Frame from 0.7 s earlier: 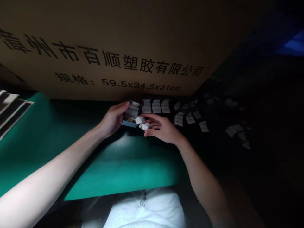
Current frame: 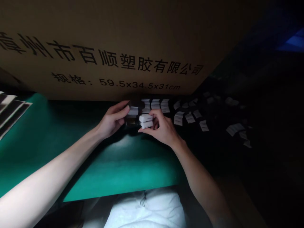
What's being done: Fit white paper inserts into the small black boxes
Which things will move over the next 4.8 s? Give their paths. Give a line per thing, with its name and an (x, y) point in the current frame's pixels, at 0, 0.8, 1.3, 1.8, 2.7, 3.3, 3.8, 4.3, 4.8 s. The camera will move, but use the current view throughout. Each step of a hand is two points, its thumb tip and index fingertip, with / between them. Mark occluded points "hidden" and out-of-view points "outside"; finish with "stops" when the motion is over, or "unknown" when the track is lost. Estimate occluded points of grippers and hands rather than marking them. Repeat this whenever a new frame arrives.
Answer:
small black hinged box: (133, 118) (134, 114) (135, 115) (136, 117) (139, 117) (140, 118) (136, 116) stops
white padded slotted insert: (146, 121) (149, 121) (158, 112) (151, 115) (147, 121) (149, 122) (141, 122) (138, 123) (138, 123)
left hand: (132, 107)/(136, 105) (134, 111)/(135, 100) (130, 105)/(135, 115) (135, 111)/(140, 107) (139, 121)/(141, 105) (140, 123)/(142, 107) (137, 113)/(138, 103) (137, 111)/(141, 108) (137, 110)/(139, 106)
right hand: (138, 133)/(147, 117) (138, 128)/(147, 122) (147, 115)/(156, 109) (144, 122)/(149, 111) (140, 124)/(145, 119) (140, 125)/(143, 121) (146, 124)/(142, 121) (142, 126)/(140, 124) (143, 126)/(141, 125)

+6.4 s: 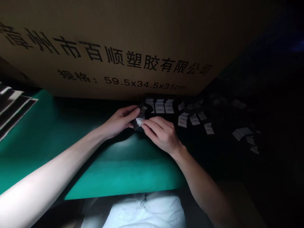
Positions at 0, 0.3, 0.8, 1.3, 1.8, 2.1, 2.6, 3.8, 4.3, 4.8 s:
small black hinged box: (139, 118) (139, 118) (139, 117) (139, 116) (139, 118) (138, 117) (139, 119) (140, 121) (139, 120) (139, 111)
white padded slotted insert: (140, 122) (140, 121) (140, 121) (140, 121) (140, 123) (140, 122) (140, 123) (139, 128) (138, 127) (141, 119)
left hand: (141, 109)/(143, 109) (142, 109)/(144, 109) (141, 109)/(144, 108) (140, 108)/(144, 108) (139, 109)/(144, 107) (139, 109)/(143, 107) (139, 110)/(144, 107) (145, 115)/(147, 111) (143, 114)/(146, 110) (136, 109)/(141, 99)
right hand: (143, 126)/(138, 125) (144, 126)/(138, 127) (147, 125)/(140, 123) (146, 125)/(140, 123) (147, 127)/(140, 125) (148, 126)/(139, 125) (145, 127)/(141, 128) (142, 131)/(136, 130) (141, 131)/(137, 132) (151, 114)/(150, 117)

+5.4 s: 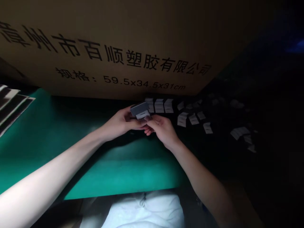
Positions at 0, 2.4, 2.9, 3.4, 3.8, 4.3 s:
small black hinged box: (141, 112) (139, 111) (140, 112) (138, 112) (133, 110) (131, 110)
white padded slotted insert: (143, 115) (141, 118) (142, 118) (139, 118) (132, 114) (130, 113)
left hand: (147, 124)/(147, 116) (141, 115)/(141, 113) (142, 115)/(142, 113) (141, 114)/(142, 113) (134, 102)/(142, 105) (125, 94)/(141, 102)

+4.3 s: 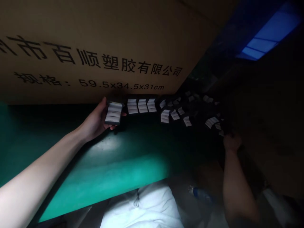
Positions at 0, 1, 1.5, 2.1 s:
right hand: (228, 133)/(227, 128) (222, 133)/(220, 128) (226, 124)/(225, 117) (191, 105)/(192, 104)

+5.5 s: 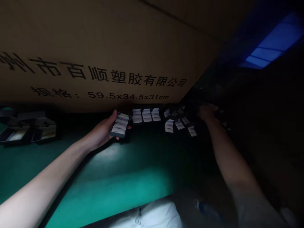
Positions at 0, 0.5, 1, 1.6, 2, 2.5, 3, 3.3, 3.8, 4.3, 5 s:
flat white paper insert: hidden hidden hidden hidden hidden hidden hidden hidden hidden (220, 116) (139, 125)
right hand: (197, 111)/(195, 109) (196, 107)/(196, 106) (216, 110)/(205, 112) (199, 120)/(202, 116) (201, 120)/(204, 117) (201, 122)/(202, 117) (206, 115)/(207, 113) (198, 125)/(206, 118) (197, 121)/(198, 118) (214, 112)/(217, 108) (136, 123)/(138, 121)

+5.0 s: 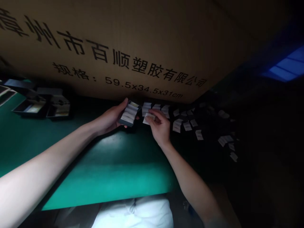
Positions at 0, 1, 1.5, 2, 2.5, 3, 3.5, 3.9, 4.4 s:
small black hinged box: (130, 113) (129, 113) (134, 117) (139, 124) (139, 126) stops
white padded slotted insert: (128, 117) (127, 117) (133, 121) (139, 129) (138, 131) (139, 132) stops
flat white paper insert: (149, 118) (140, 128) (146, 116) (142, 119) stops
left hand: (129, 99)/(138, 111) (129, 97)/(138, 112) (134, 103)/(139, 115) (138, 113)/(142, 119) (139, 115)/(139, 122) (139, 116)/(139, 123) (139, 115)/(140, 121) (139, 115)/(139, 122) (141, 118)/(138, 126)
right hand: (146, 115)/(147, 114) (141, 126)/(139, 125) (152, 122)/(147, 121) (150, 121)/(144, 120) (149, 120)/(145, 122) (149, 120)/(145, 122) (149, 120)/(146, 118) stops

